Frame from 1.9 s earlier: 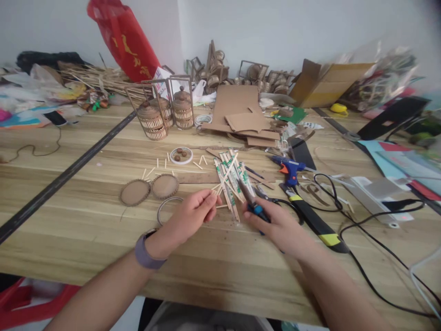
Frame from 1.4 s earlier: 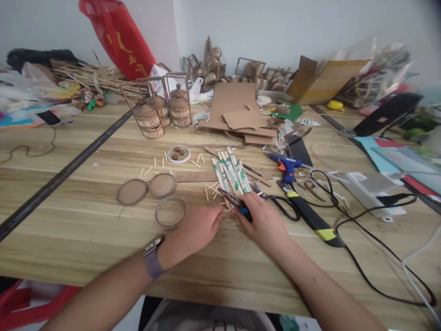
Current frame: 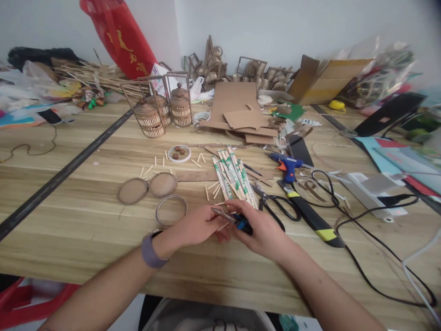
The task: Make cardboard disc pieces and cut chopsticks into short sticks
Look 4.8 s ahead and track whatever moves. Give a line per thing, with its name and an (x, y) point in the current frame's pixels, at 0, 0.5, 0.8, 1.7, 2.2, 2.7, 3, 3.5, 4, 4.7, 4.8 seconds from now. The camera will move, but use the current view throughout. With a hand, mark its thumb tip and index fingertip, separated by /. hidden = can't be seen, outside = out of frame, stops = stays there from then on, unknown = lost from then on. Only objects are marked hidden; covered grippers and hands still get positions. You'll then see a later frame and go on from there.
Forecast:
blue-handled pliers: (236, 220) (242, 216) (233, 214) (244, 209) (233, 226) (243, 209) (239, 212) (239, 215) stops
bare wooden chopstick: (223, 224) (225, 221) (220, 214) (213, 185) (221, 189) (216, 186) (225, 195) (230, 203) stops
left hand: (234, 220)/(234, 228) (237, 216)/(231, 230) (232, 208)/(230, 213) (221, 192)/(222, 200) (227, 200)/(227, 209) (220, 193)/(223, 203) (226, 203)/(230, 217) (229, 211)/(230, 227) (229, 212)/(227, 234) (227, 210)/(221, 232) (226, 210)/(220, 232)
right hand: (235, 226)/(224, 204) (235, 218)/(228, 196) (222, 223)/(228, 192) (239, 207)/(231, 211) (232, 208)/(220, 220) (241, 224)/(236, 218) (240, 228)/(232, 222) (240, 231)/(226, 216) (238, 235)/(230, 226) (236, 231)/(232, 228) (236, 230)/(232, 229)

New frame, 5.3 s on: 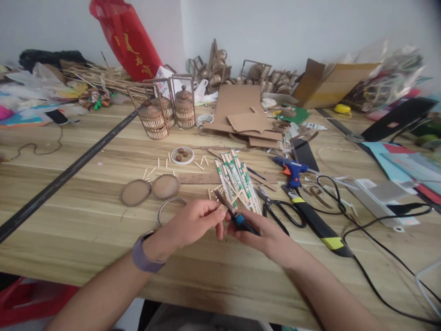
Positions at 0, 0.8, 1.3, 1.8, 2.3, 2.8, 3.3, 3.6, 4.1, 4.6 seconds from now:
blue-handled pliers: (238, 218) (240, 219) (259, 201) (243, 212) (252, 210) (242, 222) (242, 219) (242, 216) (233, 217) (233, 217)
bare wooden chopstick: (232, 201) (234, 203) (237, 193) (231, 215) (234, 216) (228, 228) (227, 227) (225, 219) hidden hidden
left hand: (230, 211)/(222, 233) (232, 210)/(227, 226) (220, 199)/(216, 217) (225, 219)/(224, 225) (230, 218)/(227, 231) (240, 221)/(235, 231) (242, 224)/(235, 235) (237, 211)/(233, 221) (237, 215)/(237, 219) (234, 214)/(236, 217)
right hand: (234, 234)/(227, 226) (238, 236)/(233, 232) (248, 211)/(246, 209) (239, 214)/(241, 212) (241, 211)/(244, 215) (236, 228)/(227, 210) (233, 226)/(228, 196) (225, 228)/(231, 193) (224, 225)/(230, 192) (225, 223)/(228, 194)

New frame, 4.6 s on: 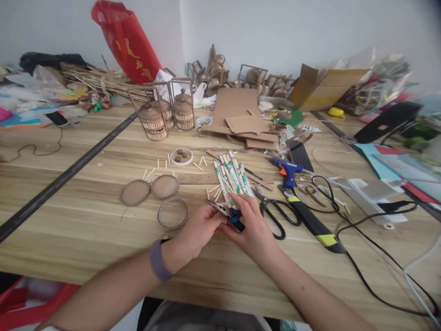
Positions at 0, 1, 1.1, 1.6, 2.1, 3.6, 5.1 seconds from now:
blue-handled pliers: (231, 215) (246, 210) (245, 214) (244, 219) (243, 219) (245, 223) (240, 215)
bare wooden chopstick: hidden (225, 197) (221, 209) (224, 210) (225, 210) (229, 213) (222, 207)
left hand: (232, 212)/(234, 216) (230, 204)/(231, 213) (230, 205)/(230, 216) (229, 208)/(228, 227) (233, 210)/(230, 230) (235, 212)/(221, 235) (226, 206)/(217, 226)
right hand: (223, 222)/(226, 193) (233, 213)/(229, 211) (233, 218)/(228, 216) (232, 222)/(228, 223) (232, 223)/(224, 223) (242, 235)/(230, 232) (225, 222)/(237, 232)

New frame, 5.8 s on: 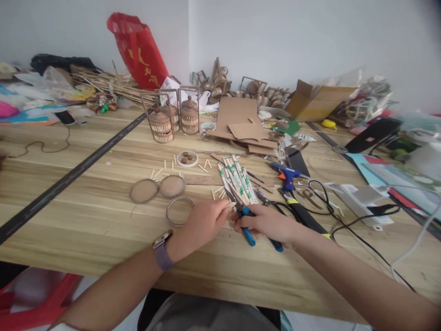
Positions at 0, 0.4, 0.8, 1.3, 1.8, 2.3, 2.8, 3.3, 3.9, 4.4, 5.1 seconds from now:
blue-handled pliers: (243, 212) (243, 213) (243, 213) (242, 213) (242, 214) (247, 215) (247, 219) (248, 209) (248, 208) (263, 196) (244, 195)
bare wooden chopstick: (232, 205) (232, 207) (232, 208) (230, 205) (232, 206) (239, 210) (239, 213) (231, 206) (221, 189) hidden hidden
bare wooden chopstick: hidden hidden hidden hidden hidden hidden hidden hidden (248, 187) (251, 188) (232, 200)
left hand: (229, 207)/(228, 217) (230, 210)/(228, 212) (227, 211)/(226, 215) (226, 208)/(227, 211) (225, 210)/(227, 214) (229, 216)/(232, 219) (230, 216)/(236, 212) (226, 209)/(226, 217) (217, 195)/(218, 205) (215, 187)/(218, 183) (239, 203)/(242, 223)
right hand: (238, 224)/(234, 226) (237, 223)/(236, 225) (237, 224)/(238, 227) (237, 222)/(243, 232) (230, 217)/(244, 232) (236, 217)/(244, 229) (237, 218)/(242, 229) (236, 209)/(240, 221) (248, 210)/(254, 213) (249, 196)/(253, 206) (230, 195)/(234, 206)

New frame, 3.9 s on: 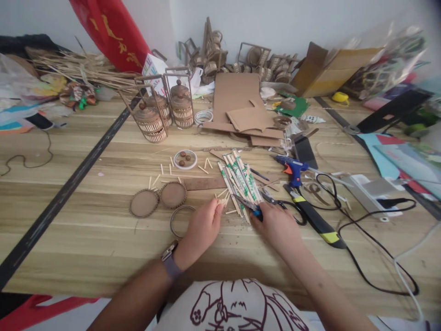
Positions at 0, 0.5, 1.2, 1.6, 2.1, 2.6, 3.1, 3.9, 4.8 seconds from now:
blue-handled pliers: (254, 210) (271, 205) (250, 208) (250, 221) (248, 224) (253, 219) (252, 223) (255, 225) (262, 243)
bare wooden chopstick: (253, 187) (258, 195) (238, 214) (219, 191) (224, 182) (228, 181) (230, 188) (232, 187) (256, 207)
left hand: (221, 204)/(222, 213) (218, 199)/(221, 191) (246, 220)/(249, 237) (235, 202)/(240, 209) (244, 208)/(250, 213) (244, 207)/(243, 207) (242, 207)/(241, 209) (242, 211)/(244, 220) (253, 233)/(249, 249)
right hand: (253, 211)/(259, 213) (255, 206)/(259, 214) (236, 211)/(240, 217) (237, 223)/(241, 220) (235, 223)/(234, 223) (238, 217)/(239, 225) (236, 223)/(235, 220) (241, 229)/(239, 226) (253, 255)/(252, 259)

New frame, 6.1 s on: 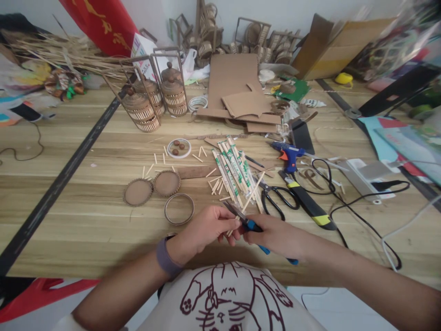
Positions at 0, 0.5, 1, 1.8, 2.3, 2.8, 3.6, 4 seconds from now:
blue-handled pliers: (249, 223) (248, 226) (250, 225) (248, 223) (253, 208) (239, 205) (252, 202) (246, 204)
bare wooden chopstick: (252, 197) (255, 196) (252, 197) (252, 195) (247, 183) (258, 196) (251, 200) (247, 203)
left hand: (243, 223)/(239, 234) (242, 226)/(240, 237) (242, 221)/(239, 234) (240, 221)/(236, 234) (224, 207)/(224, 219) (224, 209)/(222, 220) (243, 203)/(236, 216) (244, 208)/(235, 221)
right hand: (246, 236)/(240, 242) (237, 231)/(238, 241) (247, 240)/(242, 241) (236, 230)/(238, 240) (245, 207)/(242, 203) (234, 204)/(239, 205) (240, 203)/(238, 202) (237, 205)/(234, 204)

